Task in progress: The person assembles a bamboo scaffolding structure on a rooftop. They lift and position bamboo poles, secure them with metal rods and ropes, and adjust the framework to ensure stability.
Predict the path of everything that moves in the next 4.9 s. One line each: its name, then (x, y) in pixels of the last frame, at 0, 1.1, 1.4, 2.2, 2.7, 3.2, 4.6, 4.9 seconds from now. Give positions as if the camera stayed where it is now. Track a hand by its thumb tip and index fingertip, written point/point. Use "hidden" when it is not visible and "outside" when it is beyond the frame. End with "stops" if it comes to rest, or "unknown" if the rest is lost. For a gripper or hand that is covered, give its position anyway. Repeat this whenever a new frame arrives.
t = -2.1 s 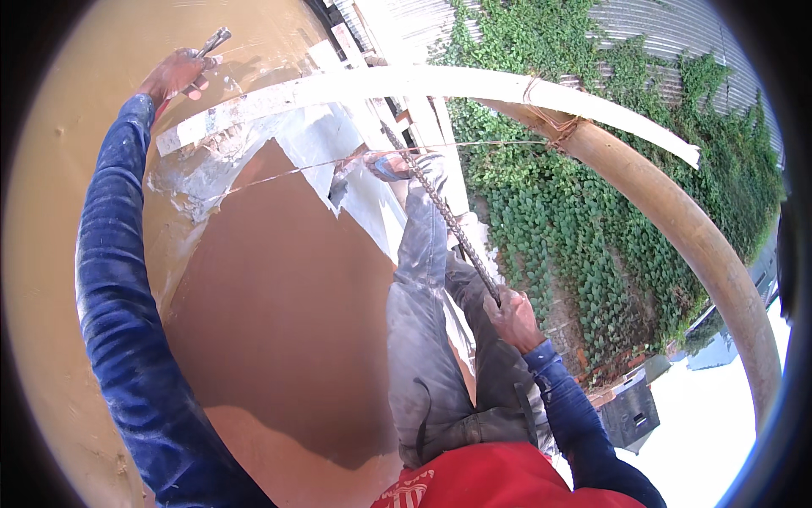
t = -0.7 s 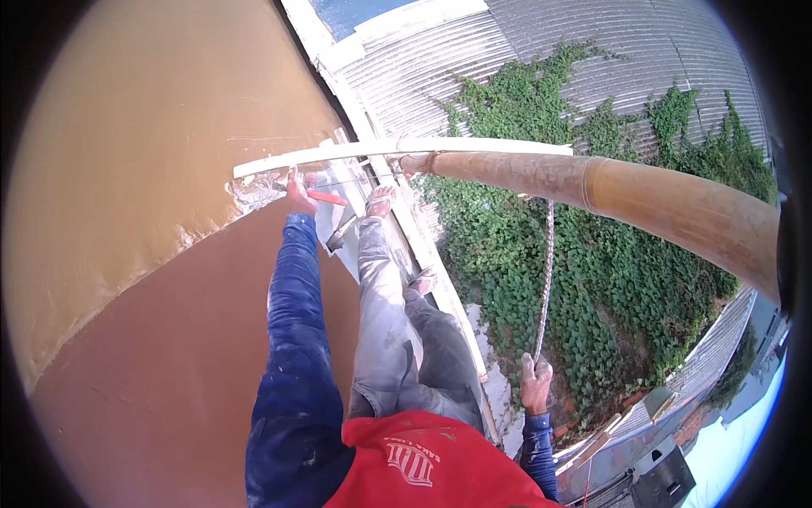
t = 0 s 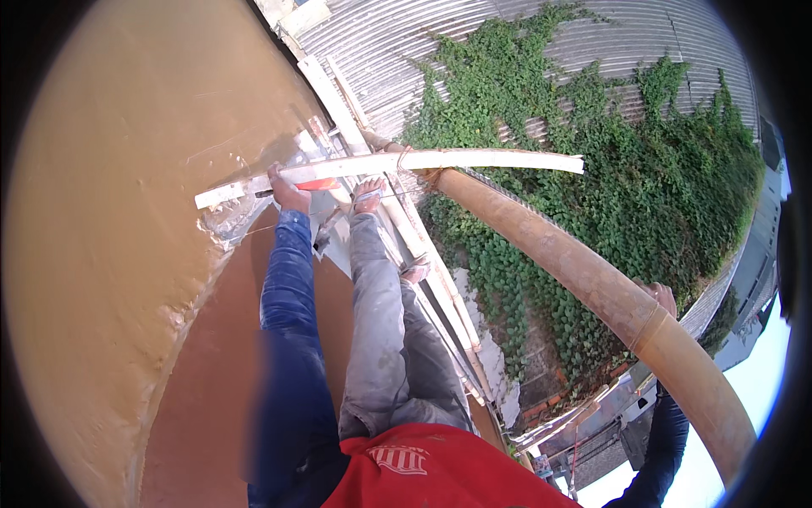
long pale wooden plank: (381, 161) (381, 153) (373, 149) (372, 151) (359, 132) (365, 135) (323, 76) (318, 77)
steel rebar crowbar: hidden (567, 205) (571, 221) (569, 205) (566, 253) (553, 232) (526, 286) (544, 314)
red-handled pincers: (299, 187) (305, 178) (303, 174) (301, 177) (300, 165) (308, 168) (276, 132) (269, 129)
left hand: (270, 163)/(277, 161) (276, 156)/(285, 158) (270, 151)/(284, 162) (269, 154)/(282, 161) (261, 147)/(277, 155) (264, 147)/(276, 152) (229, 124)/(250, 132) (218, 120)/(239, 127)
right hand: (625, 294)/(637, 289) (637, 241)/(657, 243) (631, 263)/(646, 260) (634, 242)/(654, 244) (595, 289)/(609, 289) (602, 278)/(614, 256) (539, 347)/(545, 355) (543, 373)/(544, 382)

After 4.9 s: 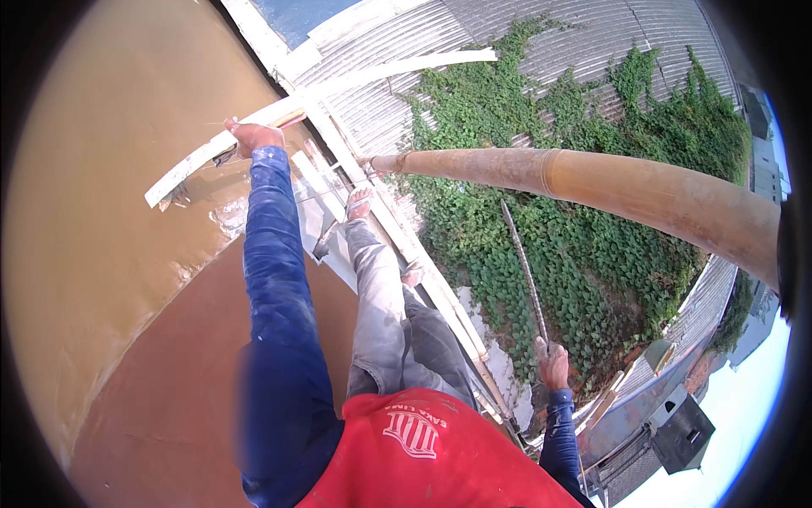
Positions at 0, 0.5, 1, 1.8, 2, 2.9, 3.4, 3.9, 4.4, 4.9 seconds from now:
long pale wooden plank: (304, 98) (289, 75) (146, 21) (582, 443) (619, 458) (601, 443) (587, 428) (574, 420) (576, 422) (585, 415)
steel rebar crowbar: (528, 279) (482, 289) (464, 353) (525, 377) (536, 383) (534, 444) (503, 451) (487, 438) (499, 431) (511, 426)
red-handled pincers: (266, 130) (255, 107) (68, 89) (529, 497) (591, 438) (605, 390) (593, 395) (588, 389) (587, 385) (580, 376)
left hand: (230, 120)/(245, 130) (204, 86)/(205, 102) unknown
right hand: (538, 339)/(543, 352) (492, 340)/(502, 348) (440, 387)/(445, 391) (480, 403)/(473, 401) (491, 401)/(486, 399) (504, 452)/(501, 451) (484, 458)/(478, 457) (469, 450)/(461, 451) (479, 444)/(472, 445) (487, 442)/(480, 444)

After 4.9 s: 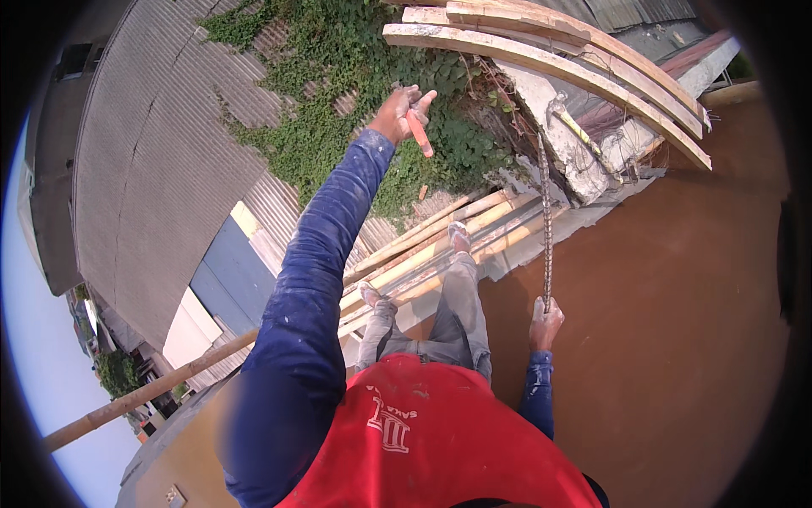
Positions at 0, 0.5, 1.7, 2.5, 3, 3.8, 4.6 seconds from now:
steel rebar crowbar: (548, 235) (494, 244) (303, 362) (282, 360) (265, 363) (273, 372) (292, 382)
red-handled pincers: (416, 127) (322, 316) (302, 358) (278, 348) (274, 357) (268, 366) hidden
left hand: (416, 90)/(421, 94) (316, 291)/(320, 296) (279, 355)/(285, 346) (269, 348)/(277, 348) (257, 357)/(273, 343) (265, 368)/(268, 364) (283, 378)/(287, 367)
right hand: (541, 300)/(541, 310) (501, 304)/(507, 310) (307, 362)/(309, 353) (277, 361)/(290, 363) (259, 376)/(258, 366) (255, 380)/(254, 371) (247, 310)/(248, 304)

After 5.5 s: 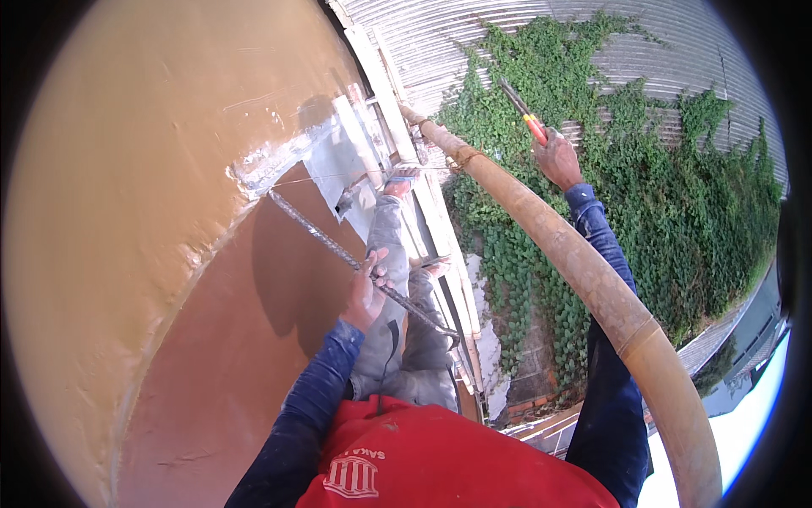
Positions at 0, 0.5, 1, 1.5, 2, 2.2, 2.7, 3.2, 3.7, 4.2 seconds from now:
steel rebar crowbar: (362, 268) (353, 263) (359, 261) (423, 289) (476, 315) (498, 336) (503, 349) (468, 269) (442, 240) (445, 239)
red-handled pincers: (527, 114) (538, 98) (502, 161) (491, 271) (477, 338) (492, 370) (498, 355) (493, 299) (611, 360) (612, 370)
left hand: (372, 253)/(384, 252) (367, 247)/(378, 246) (368, 246)/(376, 247) (437, 275)/(443, 268) (482, 321)/(486, 322) (502, 349)/(499, 343) (494, 359)/(508, 343) (523, 296)/(512, 258) (672, 364)/(667, 285) (680, 383)/(682, 310)
right hand: (535, 143)/(540, 137) (531, 135)/(537, 131) (517, 179)/(522, 172) (489, 304)/(495, 298) (484, 369)/(495, 344) (530, 389)/(539, 378) (519, 373)/(526, 370) (453, 303)/(453, 298) (434, 276)/(434, 265) (436, 274)/(432, 266)

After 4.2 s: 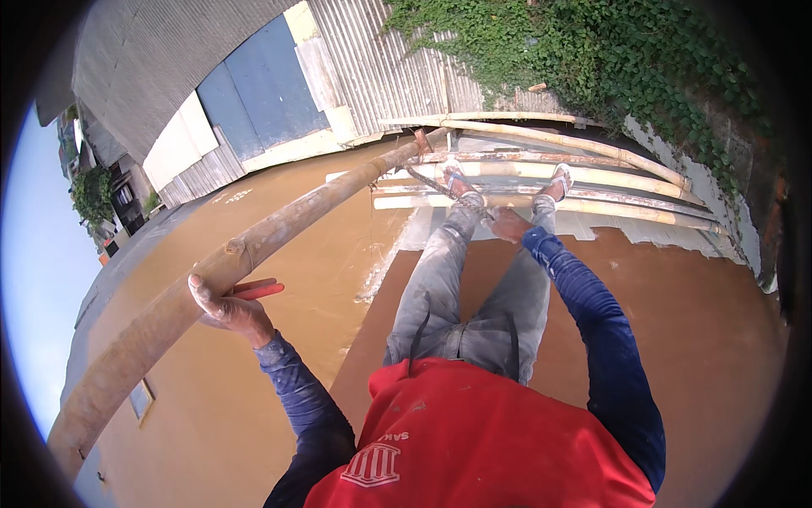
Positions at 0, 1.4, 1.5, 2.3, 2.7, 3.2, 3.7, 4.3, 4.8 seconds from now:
steel rebar crowbar: (457, 198) (446, 185) (448, 185) (445, 173) (441, 174) (430, 172) (439, 177) (478, 203) (507, 188)
red-handled pincers: (244, 291) (232, 315) (233, 312) (219, 318) (219, 317) (217, 331) (229, 326) (254, 287) (265, 274)
left hand: (192, 282)/(203, 259) (169, 319)/(177, 295) (169, 319)/(175, 295) (161, 325)/(166, 302) (160, 327)/(164, 302) (160, 341)/(160, 321) (164, 335)/(166, 314) (216, 282)/(215, 260) (235, 256)/(222, 244)
right hand: (481, 224)/(489, 218) (486, 187)/(492, 184) (486, 187)/(492, 183) (476, 172)/(482, 168) (472, 170)/(474, 165) (459, 166)/(461, 159) (473, 167)/(475, 161) (514, 238)/(519, 235) (552, 216)/(557, 210)

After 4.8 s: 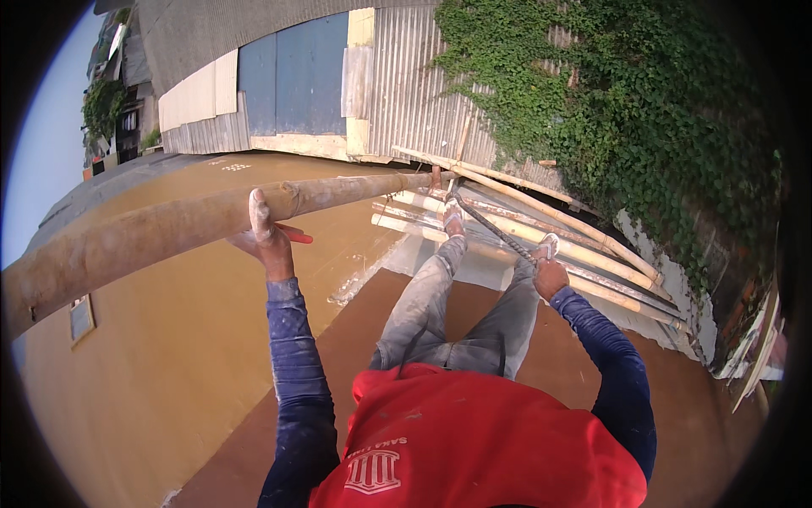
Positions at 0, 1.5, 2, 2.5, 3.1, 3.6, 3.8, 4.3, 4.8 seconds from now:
steel rebar crowbar: (505, 237) (598, 346) (632, 360) (617, 364) (614, 360) (623, 370) (632, 364) (626, 327) hidden
red-handled pincers: (282, 232) (592, 279) (705, 332) (737, 326) (739, 328) (731, 323) (677, 272) (447, 278) (455, 311)
left hand: (262, 204)/(251, 189) (625, 263)/(614, 262) (712, 335)/(713, 327) (733, 338)/(737, 339) (734, 345)/(740, 342) (735, 333)/(733, 323) (679, 285)/(673, 270) (457, 278)/(452, 278) (461, 301)/(458, 302)
right hand: (537, 272)/(542, 269) (582, 382)/(584, 384) (613, 379)/(606, 380) (599, 377)/(590, 377) (597, 375)/(587, 375) (606, 380)/(601, 385) (614, 374)/(612, 381) (614, 346)/(613, 351) (608, 317)/(609, 323)

